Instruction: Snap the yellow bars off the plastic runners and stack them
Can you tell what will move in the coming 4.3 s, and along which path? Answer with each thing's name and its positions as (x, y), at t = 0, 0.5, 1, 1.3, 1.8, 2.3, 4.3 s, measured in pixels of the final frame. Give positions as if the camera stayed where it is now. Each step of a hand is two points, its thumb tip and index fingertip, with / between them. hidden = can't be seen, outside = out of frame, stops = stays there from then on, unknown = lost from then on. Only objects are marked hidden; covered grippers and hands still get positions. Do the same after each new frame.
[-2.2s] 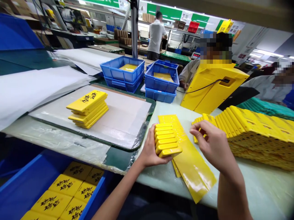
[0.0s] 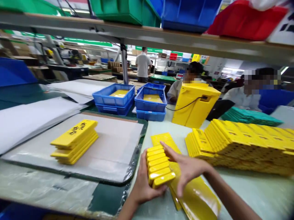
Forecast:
stack of yellow plastic cases: (159, 166) (173, 146) (206, 129) (206, 129) (213, 131) (212, 134) (212, 134)
partly used yellow sticker sheet: (191, 186) (191, 186) (191, 186) (191, 186) (191, 186) (183, 174) (163, 173)
right hand: (177, 200)/(158, 143) (168, 136)/(166, 139) (275, 167)/(254, 155) (260, 161)/(247, 155) (241, 160)/(233, 156) (198, 185)/(197, 174) (115, 148)/(115, 154)

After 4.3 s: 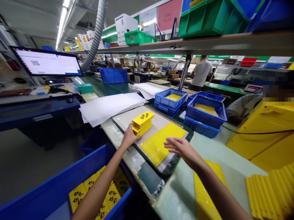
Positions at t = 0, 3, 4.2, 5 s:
stack of yellow plastic cases with black lettering: (142, 123) (186, 155) (198, 184) (197, 180)
left hand: (142, 137)/(135, 125) (188, 158)/(175, 139) (201, 205)/(189, 170) (196, 212)/(188, 156)
right hand: (168, 138)/(165, 142) (188, 155)/(180, 147) (188, 204)/(217, 185) (205, 183)/(201, 166)

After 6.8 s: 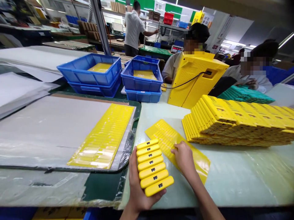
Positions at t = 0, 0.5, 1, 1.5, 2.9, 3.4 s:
thin yellow sticker strip: hidden hidden (165, 142) (147, 149) (150, 149) (145, 150)
left hand: (164, 189)/(134, 150) (167, 194)/(132, 150) (167, 193)/(134, 150) (169, 200)/(134, 153) stops
right hand: (173, 150)/(173, 149) (173, 147)/(175, 147) (171, 139)/(175, 140) (149, 143)/(156, 145) (157, 150)/(165, 141) (149, 155)/(157, 146)

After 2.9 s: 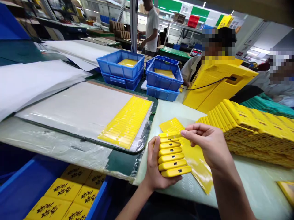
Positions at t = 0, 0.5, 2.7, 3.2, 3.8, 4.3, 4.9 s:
thin yellow sticker strip: hidden hidden hidden hidden hidden (186, 133) (170, 145)
left hand: (182, 182)/(157, 138) (181, 181)/(157, 138) (178, 176)/(156, 137) (180, 177)/(157, 137) (181, 179)/(157, 138) (181, 179)/(158, 138) (183, 182)/(157, 139)
right hand: (179, 136)/(185, 131) (172, 138)/(178, 134) (192, 136)/(187, 132) (185, 134)/(184, 131) (182, 136)/(183, 135) (190, 131)/(192, 132) (175, 143)/(179, 145)

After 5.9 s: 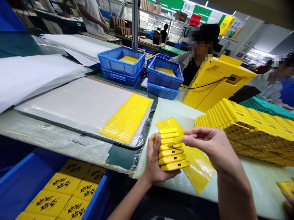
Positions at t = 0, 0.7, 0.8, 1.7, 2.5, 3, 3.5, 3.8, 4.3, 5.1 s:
thin yellow sticker strip: hidden hidden hidden hidden hidden (185, 127) (173, 153) (170, 158) (171, 153) hidden
right hand: (182, 145)/(184, 134) (175, 144)/(177, 142) (175, 144)/(181, 145) (181, 130)/(179, 130) (177, 132)/(179, 130) (190, 127)/(192, 129) (179, 144)/(184, 150) (176, 149)/(180, 155) (182, 148)/(188, 144) (180, 154)/(184, 150)

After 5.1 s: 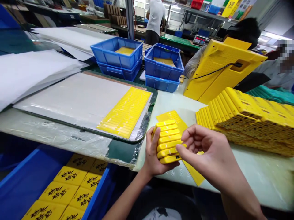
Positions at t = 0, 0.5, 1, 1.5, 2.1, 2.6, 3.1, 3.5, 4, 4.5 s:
left hand: (180, 166)/(156, 130) (180, 166)/(158, 130) (180, 169)/(158, 130) (179, 166)/(157, 129) (179, 164)/(156, 129) (180, 165)/(157, 130) (179, 160)/(151, 126) (178, 160)/(153, 126) (181, 164)/(154, 126) (179, 161)/(153, 126)
right hand: (177, 147)/(181, 143) (174, 151)/(177, 149) (172, 145)/(180, 139) (184, 125)/(187, 125) (182, 137)/(180, 135) (192, 136)/(191, 136) (180, 153)/(184, 148) (177, 154)/(181, 149) (184, 146)/(184, 146) (177, 150)/(180, 151)

